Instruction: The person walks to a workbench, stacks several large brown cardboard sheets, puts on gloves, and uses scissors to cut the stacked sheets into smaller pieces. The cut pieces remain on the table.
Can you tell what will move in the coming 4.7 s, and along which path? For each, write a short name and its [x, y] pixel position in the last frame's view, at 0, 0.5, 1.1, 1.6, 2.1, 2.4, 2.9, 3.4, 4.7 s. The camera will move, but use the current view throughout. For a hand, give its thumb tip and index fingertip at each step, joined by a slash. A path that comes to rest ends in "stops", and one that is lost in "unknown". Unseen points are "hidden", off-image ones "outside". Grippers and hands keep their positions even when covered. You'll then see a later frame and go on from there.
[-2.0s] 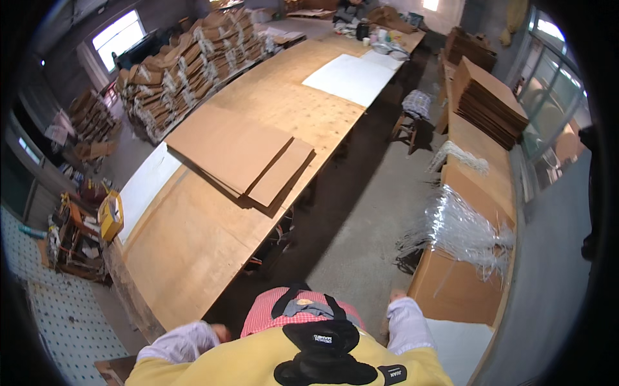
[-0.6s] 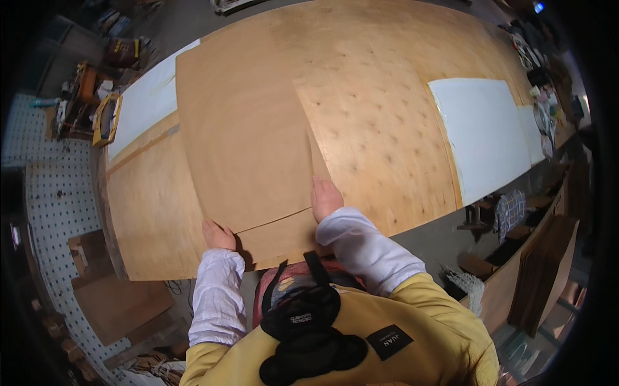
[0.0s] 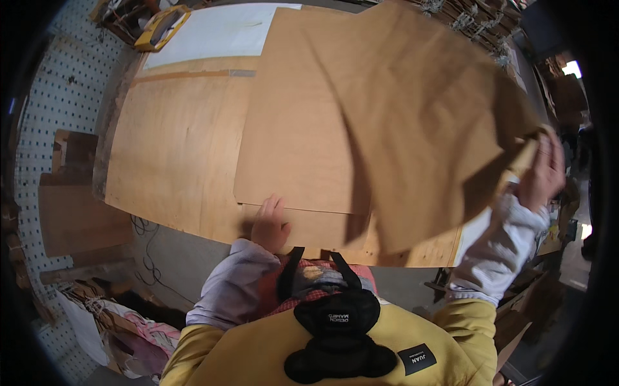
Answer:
bundle of brown cardboard sheets: [426, 121] [347, 108] [324, 132] [311, 127] [309, 116] [324, 113] [311, 132] [312, 135] [295, 144]
left hand: [289, 224]/[283, 198] [283, 205]/[296, 203] [258, 202]/[255, 197] [233, 134]/[234, 135] [221, 109]/[227, 104] [229, 86]/[243, 79] [245, 110]/[250, 102] [243, 122]/[251, 119] [181, 179]/[182, 169]
right hand: [542, 142]/[540, 132] [340, 215]/[328, 196] [381, 206]/[383, 203] [370, 161]/[372, 166] [381, 175]/[378, 167] [348, 213]/[353, 189] [384, 143]/[385, 141] [377, 173]/[381, 167] [351, 205]/[363, 192]

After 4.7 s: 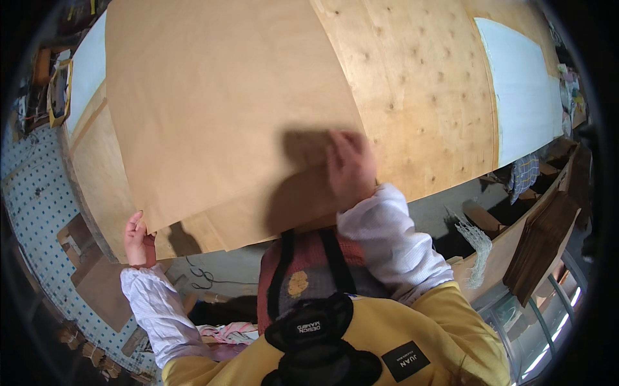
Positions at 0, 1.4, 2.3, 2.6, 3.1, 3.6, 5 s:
bundle of brown cardboard sheets: [227, 101] [238, 92] [227, 77] [215, 66] [422, 74] [451, 48] [457, 27]
bundle of brown cardboard sheets: hidden hidden hidden hidden [217, 23] [217, 23] [243, 104]
left hand: [140, 224]/[137, 211] [208, 207]/[224, 205] [157, 174]/[177, 167] [177, 170]/[171, 159] [321, 107]/[321, 90] [243, 81]/[232, 61] [233, 222]/[206, 215]
right hand: [331, 148]/[338, 124] [348, 155]/[347, 156] [324, 97]/[323, 112] [306, 83]/[314, 82] [431, 186]/[427, 181] [411, 56]/[400, 51] [359, 172]/[367, 150]

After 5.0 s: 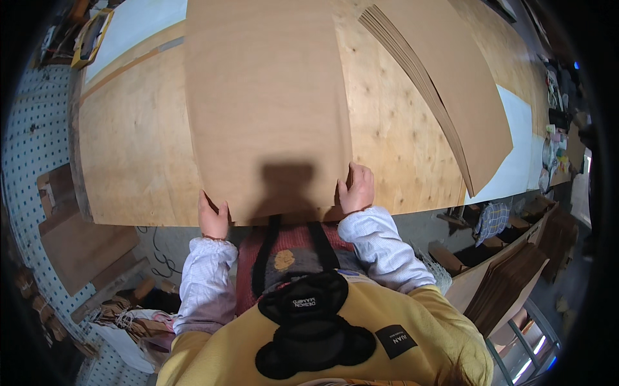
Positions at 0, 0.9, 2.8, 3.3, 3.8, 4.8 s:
bundle of brown cardboard sheets: [269, 101] [269, 111] [104, 201] [248, 105] [236, 124] [203, 155]
right hand: [342, 182]/[353, 164] [343, 175]/[348, 166] [181, 189]/[173, 193] [351, 123]/[356, 131] [313, 171]/[316, 139] [258, 216]/[245, 182]

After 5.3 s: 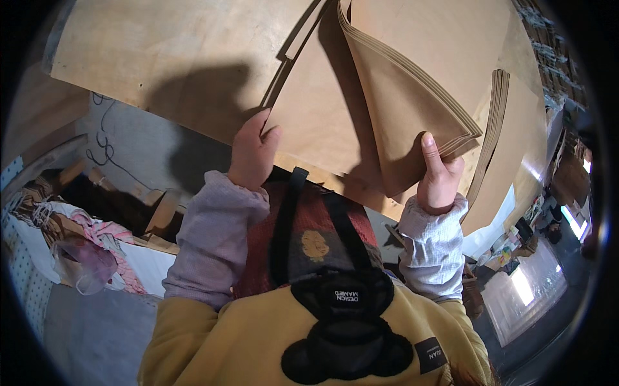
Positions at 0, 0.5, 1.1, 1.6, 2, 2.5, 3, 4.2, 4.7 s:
bundle of brown cardboard sheets: [510, 145] [510, 145] [510, 145] [510, 145] [510, 145] [510, 145] [510, 145] [492, 177] [513, 214]
bundle of brown cardboard sheets: [406, 87] [403, 92] [423, 64] [444, 65] [497, 129] [541, 240] [505, 175] [497, 186] [513, 214]
left hand: [274, 128]/[271, 111] [279, 119]/[287, 118] [312, 104]/[306, 90] [287, 127]/[290, 118] [388, 131]/[381, 112] [501, 241]/[501, 233] [464, 216]/[463, 206] [458, 186]/[451, 179] [489, 208]/[488, 206]
right hand: [426, 138]/[425, 130] [399, 135]/[394, 132] [407, 167]/[412, 167] [397, 184]/[397, 185] [468, 155]/[467, 158] [533, 242]/[528, 245] [506, 196]/[504, 200] [491, 199]/[486, 194] [489, 232]/[488, 227]

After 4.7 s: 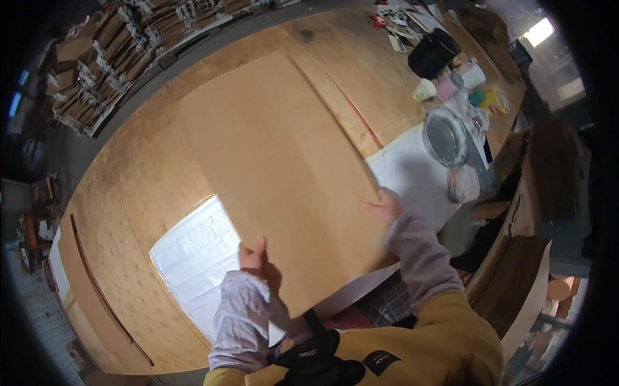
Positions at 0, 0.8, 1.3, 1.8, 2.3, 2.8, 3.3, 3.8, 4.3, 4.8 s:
bundle of brown cardboard sheets: [285, 174] [263, 88] [255, 81] stops
bundle of brown cardboard sheets: [285, 174] [263, 88] [255, 81] stops
stack of brown cardboard sheets: [95, 299] [95, 299] [95, 299] [95, 299] [95, 299] [95, 299] [98, 303] [96, 306] [114, 316] [123, 314]
left hand: [262, 240]/[260, 241] [242, 151]/[226, 147] [269, 299]/[259, 286] [252, 375]/[245, 369] outside [149, 377]/[147, 372] [117, 343]/[123, 337] [107, 343]/[108, 340] [132, 366]/[135, 360] [135, 355]/[140, 354]
right hand: [365, 206]/[367, 196] [326, 89]/[341, 82] [324, 253]/[318, 236] [268, 315]/[258, 301] [202, 341]/[189, 330] [167, 344]/[164, 337] [147, 350]/[146, 342] [121, 329]/[126, 326] [160, 338]/[162, 333] [159, 341]/[154, 330]

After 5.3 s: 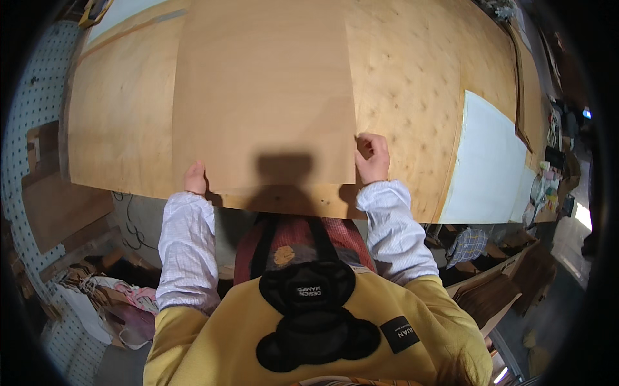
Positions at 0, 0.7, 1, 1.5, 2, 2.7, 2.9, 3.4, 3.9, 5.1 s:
stack of brown cardboard sheets: [266, 92] [267, 93] [270, 91] [268, 97] [268, 97] [268, 97] [274, 106] [277, 107] [280, 109] [274, 101]
single brown cardboard sheet: [266, 92] [271, 92] [275, 90] [384, 73] [522, 76] [397, 63] [432, 65] [420, 54] [394, 53] [274, 97]
left hand: [198, 161]/[204, 161] [213, 160]/[213, 159] [212, 161]/[212, 158] [214, 162]/[216, 160] [209, 163]/[213, 158] [215, 170]/[202, 160] [212, 172]/[205, 167] [221, 178]/[210, 160] [220, 176]/[218, 164] [211, 167]/[213, 160]
right hand: [357, 145]/[363, 135] [351, 140]/[357, 134] [349, 136]/[353, 141] [494, 117]/[490, 113] unknown

